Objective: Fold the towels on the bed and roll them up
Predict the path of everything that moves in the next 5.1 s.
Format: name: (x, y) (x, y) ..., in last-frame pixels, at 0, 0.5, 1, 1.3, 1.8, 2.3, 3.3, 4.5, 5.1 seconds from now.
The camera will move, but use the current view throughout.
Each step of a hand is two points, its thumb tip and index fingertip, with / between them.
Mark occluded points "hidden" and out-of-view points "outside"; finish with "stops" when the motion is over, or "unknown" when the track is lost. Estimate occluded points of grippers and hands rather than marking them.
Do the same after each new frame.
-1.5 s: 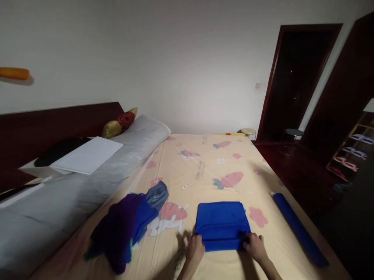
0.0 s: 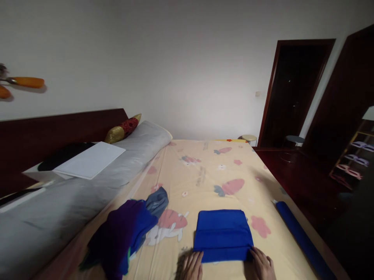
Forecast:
blue towel: (223, 236) (223, 232) (224, 251) (225, 250) (224, 253) (223, 241) stops
left hand: (198, 266)/(205, 252) (194, 260)/(204, 248) outside/(204, 270) (222, 279)/(225, 259) (197, 249)/(200, 240) (199, 228)/(203, 224) (196, 220)/(199, 222) (209, 235)/(212, 223) (198, 235)/(199, 222)
right hand: (253, 264)/(248, 250) (254, 255)/(248, 247) outside/(253, 269) (231, 275)/(229, 259) (254, 238)/(252, 236) (247, 224)/(246, 227) (246, 220)/(247, 224) (235, 238)/(233, 223) (244, 236)/(245, 224)

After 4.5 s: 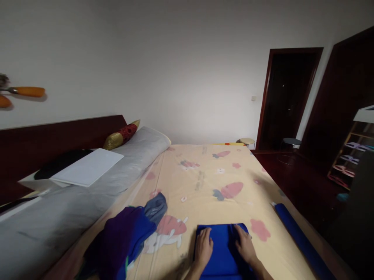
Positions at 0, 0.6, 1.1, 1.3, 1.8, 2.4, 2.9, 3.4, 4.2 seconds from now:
left hand: (208, 239)/(212, 228) (197, 240)/(199, 227) outside outside/(216, 279) outside/(208, 274) outside/(226, 267) (205, 277)/(212, 261) (198, 270)/(201, 251) outside/(199, 268)
right hand: (235, 242)/(233, 227) (244, 240)/(245, 227) outside/(241, 278) outside/(243, 276) outside/(246, 272) outside/(228, 267) (235, 278)/(230, 262) (253, 270)/(251, 255) outside/(252, 269)

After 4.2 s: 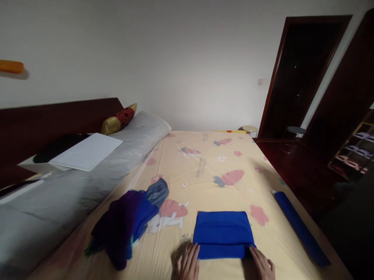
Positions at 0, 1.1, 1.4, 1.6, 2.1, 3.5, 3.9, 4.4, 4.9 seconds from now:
blue towel: (223, 235) (222, 225) (222, 227) (222, 226) (223, 224) (223, 237) (222, 235) (224, 235) (222, 231)
left hand: (194, 262)/(199, 248) (217, 241)/(222, 228) (201, 233)/(203, 222) (202, 234)/(203, 222) (199, 239)/(205, 227) (213, 241)/(216, 235) (205, 237)/(205, 227) (204, 234)/(206, 224) (194, 243)/(202, 228)
right hand: (255, 268)/(249, 249) (225, 242)/(222, 230) (237, 233)/(237, 222) (239, 234)/(237, 223) (244, 239)/(240, 229) (231, 245)/(230, 241) (241, 242)/(238, 234) (242, 237)/(242, 227) (245, 243)/(242, 232)

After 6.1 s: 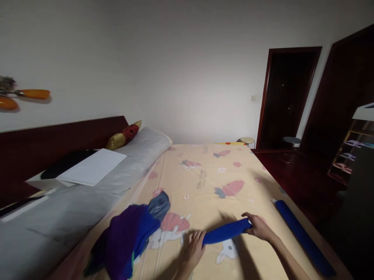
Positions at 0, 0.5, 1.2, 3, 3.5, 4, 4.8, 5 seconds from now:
blue towel: (226, 231) (237, 258) (292, 243) (285, 229) stops
purple towel: (121, 241) (121, 241) (121, 241) (122, 235) (176, 220) (238, 234) (232, 245) (242, 252)
right hand: (249, 232)/(241, 218) (236, 256)/(237, 248) (295, 223)/(297, 218) unknown

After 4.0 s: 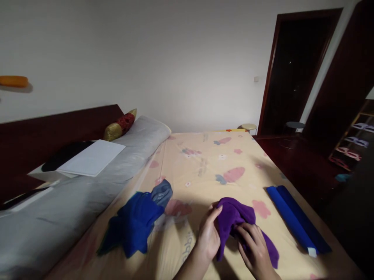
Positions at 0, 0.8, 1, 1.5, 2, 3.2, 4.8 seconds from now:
purple towel: (238, 222) (232, 232) (242, 237) (249, 240) (250, 237) (226, 232) (233, 245)
pile of blue and grey towels: (137, 220) (137, 220) (137, 220) (131, 217) hidden (118, 228) (118, 228)
left hand: (224, 207)/(220, 205) (222, 209)/(222, 205) (210, 209)/(212, 206) (165, 217)/(165, 217) unknown
right hand: (239, 241)/(235, 226) (245, 247)/(239, 241) (262, 231)/(259, 227) (285, 231)/(284, 230) (285, 232)/(282, 229) (262, 221)/(273, 227) unknown

